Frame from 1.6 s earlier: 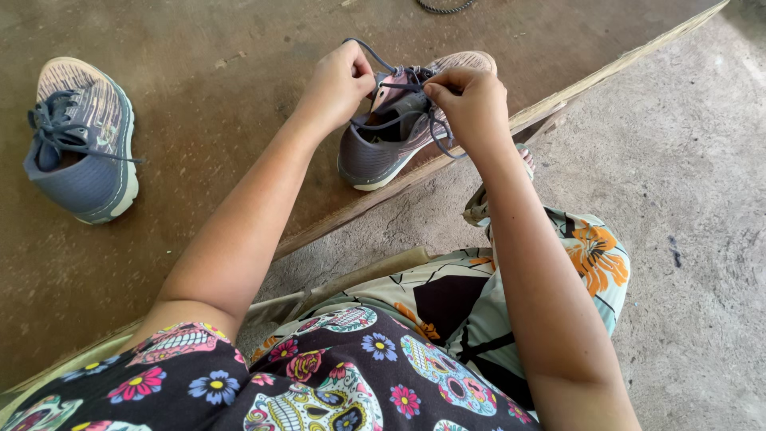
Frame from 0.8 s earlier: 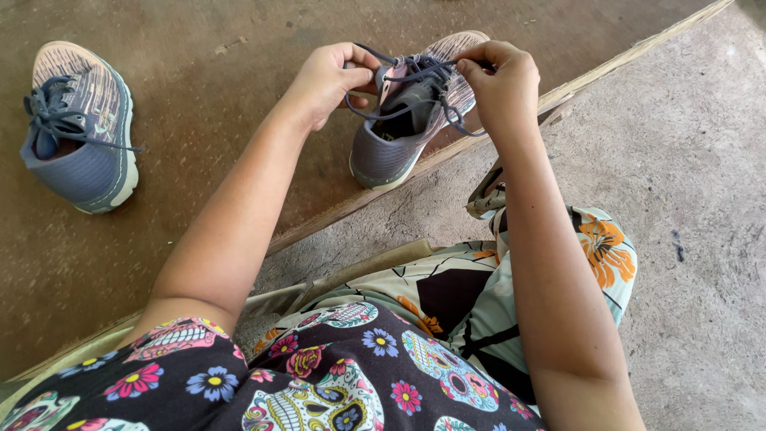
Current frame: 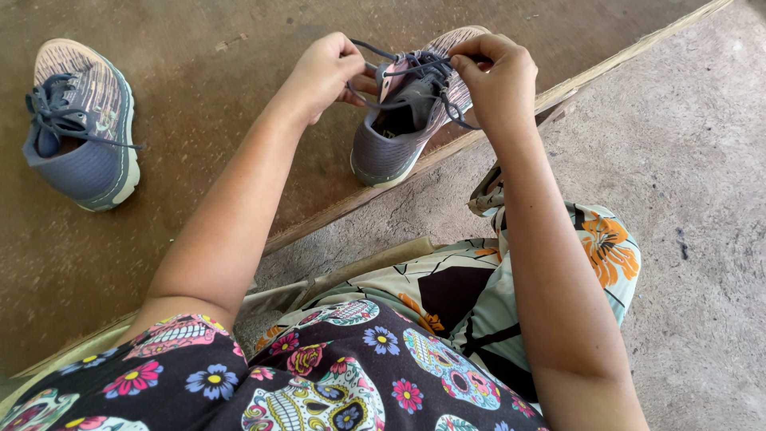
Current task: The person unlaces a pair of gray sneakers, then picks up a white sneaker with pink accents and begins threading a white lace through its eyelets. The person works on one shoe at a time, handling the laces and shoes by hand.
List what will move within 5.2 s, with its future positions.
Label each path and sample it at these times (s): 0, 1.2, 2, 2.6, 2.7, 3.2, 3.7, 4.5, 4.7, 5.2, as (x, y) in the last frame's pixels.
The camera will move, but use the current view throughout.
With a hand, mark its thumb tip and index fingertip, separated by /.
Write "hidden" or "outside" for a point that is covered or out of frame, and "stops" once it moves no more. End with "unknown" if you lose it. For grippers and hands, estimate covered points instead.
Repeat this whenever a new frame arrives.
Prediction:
gray and pink sneaker: (409, 110) (405, 109) (399, 113) (409, 107) (410, 106) (410, 113) (418, 106) (425, 87) (430, 85) (438, 90)
dark gray shoelace: (419, 69) (388, 71) (395, 73) (457, 47) (437, 62) (415, 78) (426, 79) (425, 73) (434, 71) (452, 52)
left hand: (360, 60)/(360, 62) outside (406, 30)/(398, 50) (391, 74)/(393, 55) (393, 80)/(391, 48) (372, 64)/(366, 65) (414, 108)/(381, 107) (399, 35)/(417, 45) (409, 43)/(428, 53) (412, 51)/(422, 49)
right hand: (454, 59)/(454, 53) (440, 75)/(433, 68) (426, 82)/(424, 48) outside/(626, 7) (593, 19)/(580, 26) (438, 73)/(441, 64) (437, 91)/(429, 82) (423, 103)/(435, 105) (429, 115)/(437, 124) (542, 57)/(530, 84)

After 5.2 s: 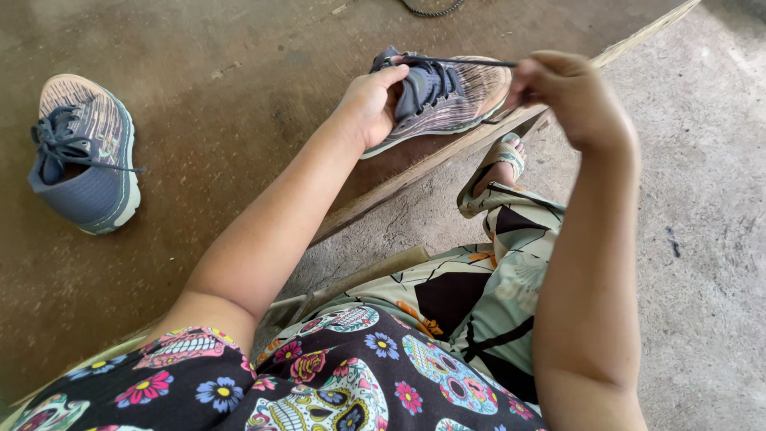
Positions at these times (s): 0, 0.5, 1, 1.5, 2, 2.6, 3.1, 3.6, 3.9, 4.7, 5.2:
gray and pink sneaker: (429, 101) (422, 98) (432, 106) (419, 88) (406, 89) (413, 104) (411, 98) (412, 93) (404, 89) (386, 92) (386, 93)
dark gray shoelace: (437, 65) (489, 53) (474, 99) (431, 78) (412, 62) (415, 85) (413, 75) (416, 73) (396, 71) (388, 56) (387, 60)
left hand: (402, 66)/(412, 63) (400, 60)/(407, 61) (413, 79)/(407, 71) (397, 107)/(392, 96) (397, 111)/(390, 105) (410, 87)/(410, 79) (414, 78)/(410, 73) (411, 71)/(412, 60) (391, 79)/(391, 68) (377, 78)/(374, 71) (380, 80)/(376, 72)
right hand: (521, 66)/(512, 91) outside/(747, 62) (735, 10)/(715, 23) (446, 66)/(440, 62) (413, 95)/(414, 88) (414, 77)/(416, 69) (419, 77)/(427, 73) (420, 71)/(428, 78) (398, 85)/(392, 67) (377, 78)/(387, 72) (379, 83)/(383, 75)

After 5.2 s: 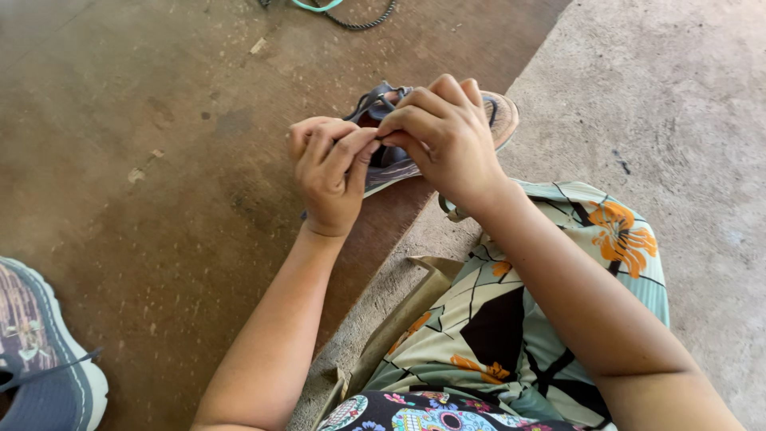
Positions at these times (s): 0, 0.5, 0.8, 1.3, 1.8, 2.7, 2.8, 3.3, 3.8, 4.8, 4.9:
gray and pink sneaker: (393, 150) (393, 138) (395, 130) (403, 125) (403, 127) (401, 126) (401, 126) (397, 126) (398, 128) (408, 136) (408, 136)
dark gray shoelace: (383, 110) (397, 106) (399, 107) (404, 111) (405, 114) (405, 112) (404, 112) (401, 117) (401, 119) (411, 135) (411, 130)
left hand: (380, 136)/(374, 129) (394, 150)/(382, 137) (398, 157)/(391, 157) (400, 163)/(391, 177) (401, 162)/(393, 177) (401, 162)/(397, 173) (400, 162)/(396, 173) (396, 161)/(390, 166) (395, 160)/(391, 164) (404, 156)/(390, 161) (400, 153)/(388, 160)
right hand: (380, 141)/(384, 131) (410, 133)/(412, 127) (413, 145)/(419, 137) (421, 151)/(419, 139) (419, 155)/(421, 144) (414, 163)/(414, 152) (412, 164)/(415, 154) (419, 165)/(413, 159) (413, 153)/(412, 153) (415, 151)/(414, 137) (421, 151)/(421, 142)

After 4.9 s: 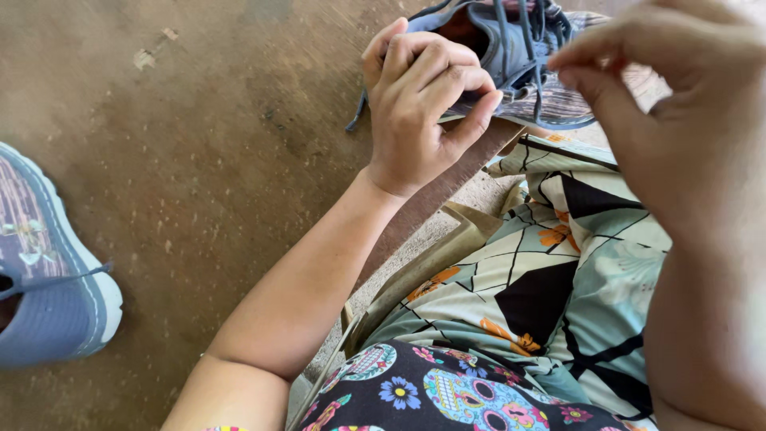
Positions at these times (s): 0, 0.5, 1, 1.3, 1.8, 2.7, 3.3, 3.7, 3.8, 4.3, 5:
gray and pink sneaker: (521, 62) (530, 53) (532, 59) (534, 50) (535, 61) (521, 70) (487, 74) (503, 87) (531, 87) (479, 48) (616, 29)
dark gray shoelace: (527, 54) (531, 56) (503, 95) (511, 77) (505, 79) (509, 71) (502, 60) (546, 83) (548, 87) (541, 74) (681, 41)
left hand: (501, 87)/(479, 94) (512, 87)/(483, 96) (506, 75)/(485, 83) (508, 76)/(488, 84) (506, 80)/(489, 87) (462, 14)/outside outside (503, 32)/(491, 17) (579, 69)/(551, 64) (481, 1)/outside (755, 60)/(729, 32)
right hand: (540, 89)/(546, 74) (514, 103)/(528, 104) (489, 271)/(490, 262) (501, 134)/(520, 130) (476, 216)/(466, 211) (485, 133)/(488, 149) (547, 126)/(534, 128) (579, 108)/(554, 122) (566, 116)/(549, 126) (568, 124)/(554, 121) outside

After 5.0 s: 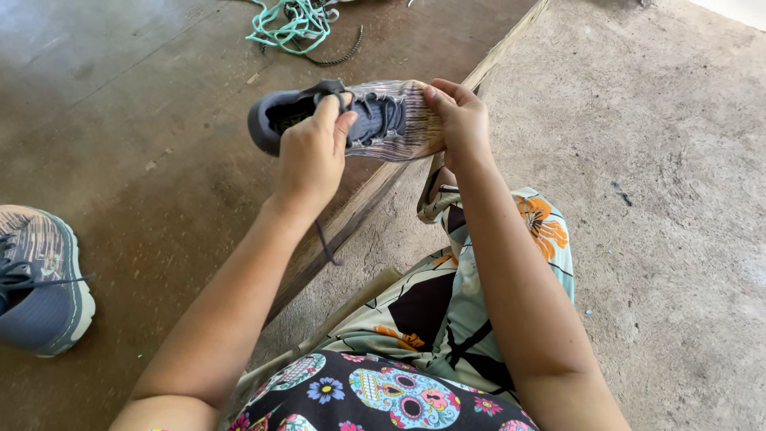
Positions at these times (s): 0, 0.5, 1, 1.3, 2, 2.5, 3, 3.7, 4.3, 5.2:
gray and pink sneaker: (357, 120) (368, 132) (362, 137) (350, 146) (353, 128) (343, 143) (330, 139) (319, 149) stops
dark gray shoelace: (369, 117) (347, 150) (381, 143) (353, 133) (351, 123) (346, 120) (327, 119) (311, 116) (303, 113) (317, 120)
left hand: (347, 114)/(343, 108) (322, 140)/(345, 133) (396, 169)/(392, 161) (392, 176)/(386, 171) (300, 92)/(359, 101) (309, 107)/(312, 113) (265, 105)/(265, 126) (277, 107)/(294, 100) (232, 78)/(238, 75) (316, 132)/(311, 122)
right hand: (427, 90)/(431, 84) (428, 94)/(437, 80) (397, 109)/(409, 94) (360, 143)/(364, 133) (375, 130)/(377, 139) (367, 143)/(366, 142) (375, 127)/(389, 139) (317, 126)/(304, 118) (320, 115)/(315, 126) (325, 116)/(326, 101)

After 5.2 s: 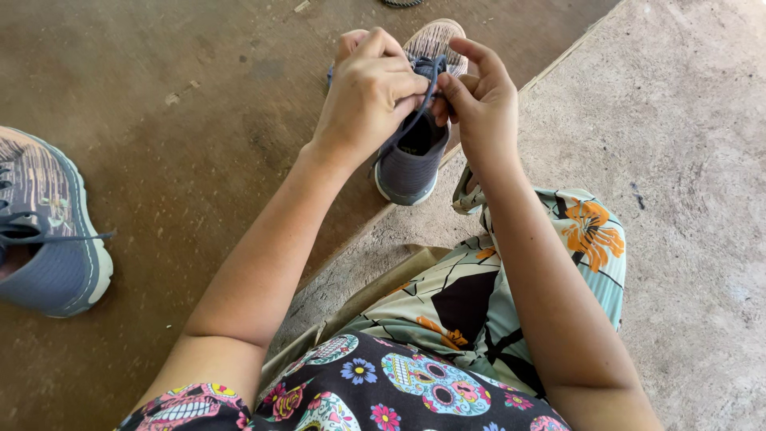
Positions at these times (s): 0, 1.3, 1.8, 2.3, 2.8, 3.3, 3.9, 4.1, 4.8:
dark gray shoelace: (431, 81) (422, 86) (420, 93) (426, 82) (426, 85) (416, 84) (415, 84) (418, 85) (412, 86)
left hand: (428, 96)/(429, 84) (422, 73)/(414, 77) (382, 94)/(375, 90) (405, 81)/(416, 95) (419, 85)/(430, 84) (422, 75)/(418, 72) (411, 96)/(417, 85) (404, 87)/(410, 86) (402, 100)/(413, 93)
right hand: (442, 78)/(446, 59) (427, 97)/(432, 83) (472, 94)/(467, 100) (457, 72)/(438, 77) (430, 82)/(427, 72) (423, 98)/(427, 92) (429, 93)/(430, 87) (432, 99)/(434, 88) (421, 105)/(427, 92)

